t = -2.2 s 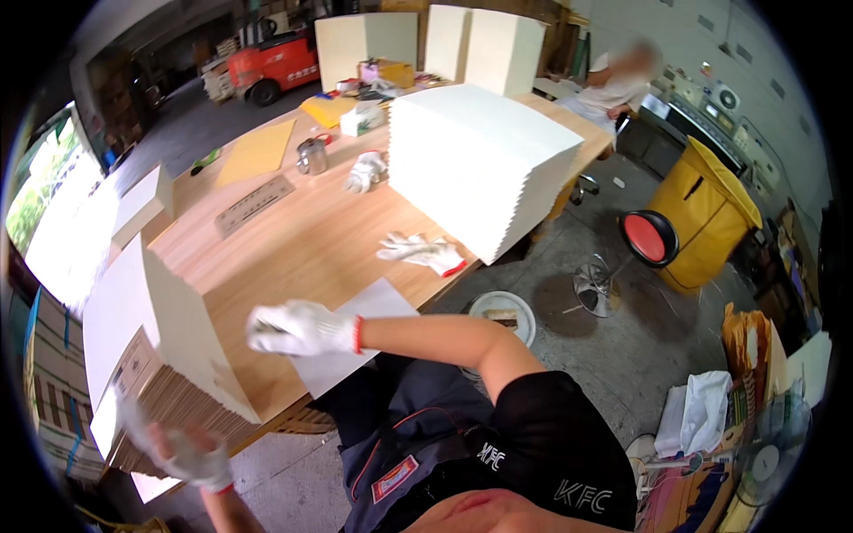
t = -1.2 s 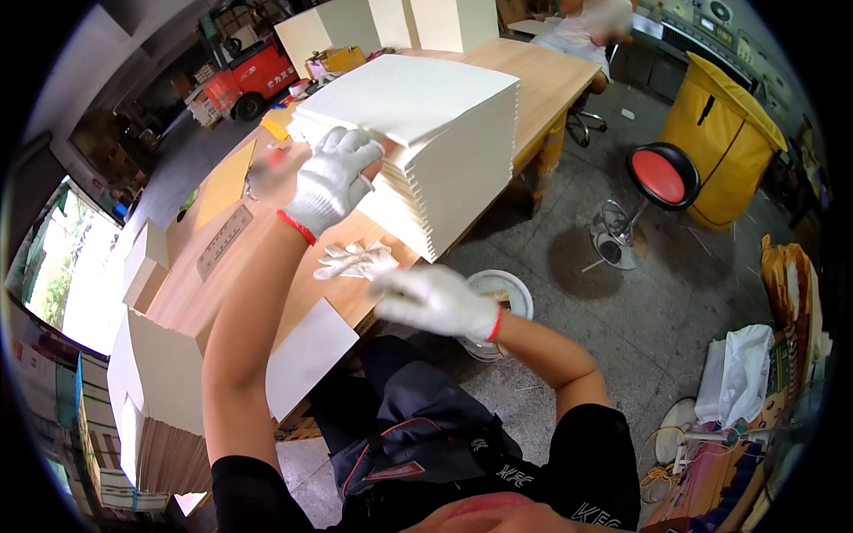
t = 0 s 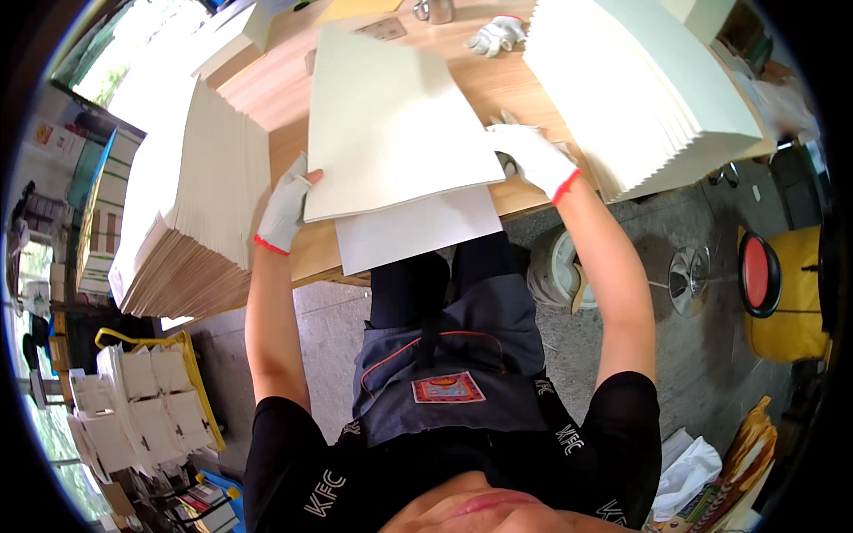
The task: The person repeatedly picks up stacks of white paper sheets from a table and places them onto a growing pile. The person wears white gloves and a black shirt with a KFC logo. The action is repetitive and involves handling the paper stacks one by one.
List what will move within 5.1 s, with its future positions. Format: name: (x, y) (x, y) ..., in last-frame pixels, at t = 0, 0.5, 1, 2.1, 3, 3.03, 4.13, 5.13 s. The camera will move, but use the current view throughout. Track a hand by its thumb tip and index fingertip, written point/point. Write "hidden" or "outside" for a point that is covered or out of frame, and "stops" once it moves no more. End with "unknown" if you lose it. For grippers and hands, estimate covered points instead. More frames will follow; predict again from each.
cream paper pad: (393, 127) (400, 149) (396, 147) (396, 146) (390, 143) (390, 141) (392, 123) (396, 124)
kraft pad cover with white inside: (417, 224) (417, 224) (411, 237) (413, 236) (419, 230) (418, 230) (409, 195) (387, 203)
loose white glove with red cuff: (533, 131) (533, 131) (533, 131) (533, 131) (533, 131) (533, 131) (534, 144) (429, 217)
left hand: (322, 167)/(326, 149) (356, 248)/(325, 214) (362, 256)/(333, 225) (362, 254)/(336, 230) (374, 246)/(376, 215) (370, 239)/(373, 215) (362, 206)/(439, 192) (369, 201)/(441, 190)
right hand: (491, 125)/(483, 134) (477, 200)/(497, 158) (469, 217)/(493, 165) (467, 216)/(494, 163) (468, 195)/(476, 169) (460, 195)/(468, 175) (534, 153)/(544, 138) (460, 206)/(458, 198)

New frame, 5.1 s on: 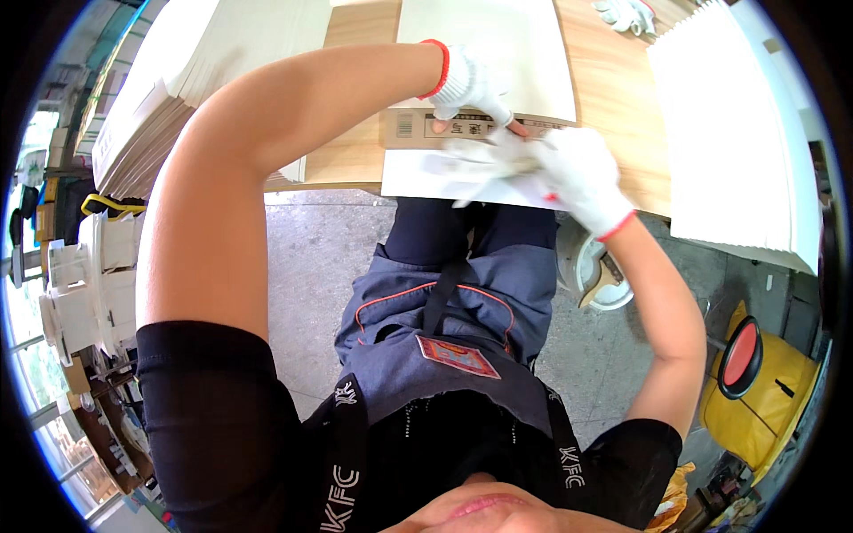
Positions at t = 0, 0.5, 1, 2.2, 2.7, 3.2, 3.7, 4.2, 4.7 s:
cream paper pad: (493, 47) (483, 48) (484, 39) (177, 33) outside stops
cream paper pad: (780, 127) (780, 127) (780, 127) (780, 127) (780, 127) (780, 127) (790, 152) (775, 137) (784, 148)
kraft pad cover with white inside: (460, 128) (484, 131) (490, 120) (162, 94) (121, 102) stops
loose white glove with red cuff: (500, 163) (647, 165) stops
left hand: (434, 117)/(520, 137) (436, 157)/(450, 142) (399, 105)/(409, 109) (117, 142)/(123, 133) (106, 125)/(69, 117) (741, 194)/(771, 186) (757, 160)/(762, 166) (753, 142)/(761, 145) (748, 160)/(755, 134)
right hand: (536, 164)/(537, 154) (567, 152)/(564, 128) (573, 114)/(575, 102) (221, 11)/outside (321, 44)/(342, 51) (579, 210)/(573, 205) (650, 260)/(636, 248) (629, 277)/(624, 268) (587, 275)/(603, 271)

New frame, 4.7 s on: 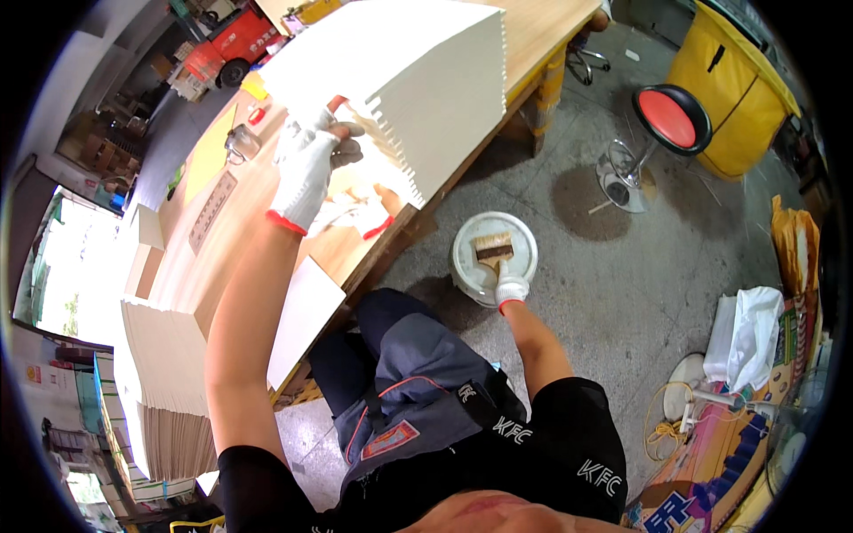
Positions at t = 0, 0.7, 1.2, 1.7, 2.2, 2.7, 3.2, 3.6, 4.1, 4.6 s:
cream paper pad: (380, 47) (368, 49) (370, 48) (369, 48) (369, 33) (381, 33) (329, 66) (241, 269) (258, 288) (257, 287)
kraft pad cover with white inside: (304, 317) (304, 317) (304, 317) (304, 317) (304, 317) (304, 317) (304, 317) (304, 317) (322, 338) (320, 337)
wide wooden-handled brush: (494, 255) (395, 147) (346, 232) (443, 107) (489, 258) (488, 283) stops
left hand: (339, 128)/(338, 102) (313, 117)/(328, 102) (311, 114)/(330, 100) (304, 114)/(324, 101) (324, 78)/(341, 74) (320, 60)/(336, 68) (243, 141)/(259, 136) (226, 329)/(226, 309) (282, 369)/(252, 360) (290, 374)/(264, 366)
right hand: (497, 277)/(504, 259) (412, 208)/(427, 155) (382, 279)/(379, 219) (449, 172)/(466, 123) (488, 282)/(489, 259) (439, 102)/(404, 78) (461, 34)/(446, 56) (305, 229)/(315, 236) (335, 280)/(329, 245) (336, 294)/(325, 250)

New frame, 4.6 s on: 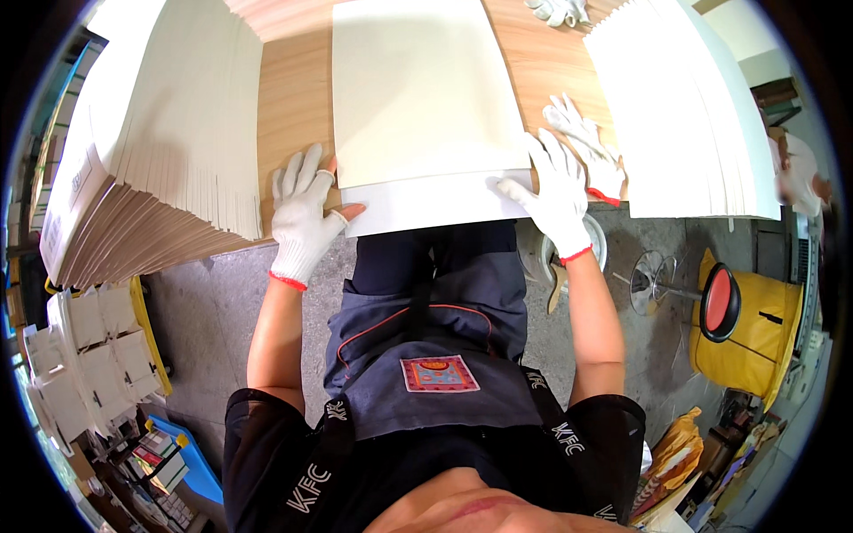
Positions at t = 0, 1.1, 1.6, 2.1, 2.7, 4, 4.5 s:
cream paper pad: (422, 87) (426, 88) (429, 86) (423, 68) (432, 58) (429, 66) (421, 72)
kraft pad cover with white inside: (435, 201) (436, 200) (449, 195) (437, 150) (435, 152) (411, 152) (431, 154)
loose white glove with red cuff: (588, 149) (588, 149) (588, 149) (588, 149) (588, 149) (440, 178) (610, 169)
left hand: (357, 208)/(330, 172) (355, 206)/(332, 165) (381, 215)/(387, 173) (376, 157)/(348, 149) (371, 152)/(466, 152) (377, 139)/(462, 150) (375, 193)/(392, 184)
right hand: (500, 185)/(531, 138) (500, 182)/(533, 136) (505, 175)/(528, 135) (477, 144)/(496, 130) (494, 134)/(503, 119) (455, 167)/(463, 166) (531, 158)/(518, 129)

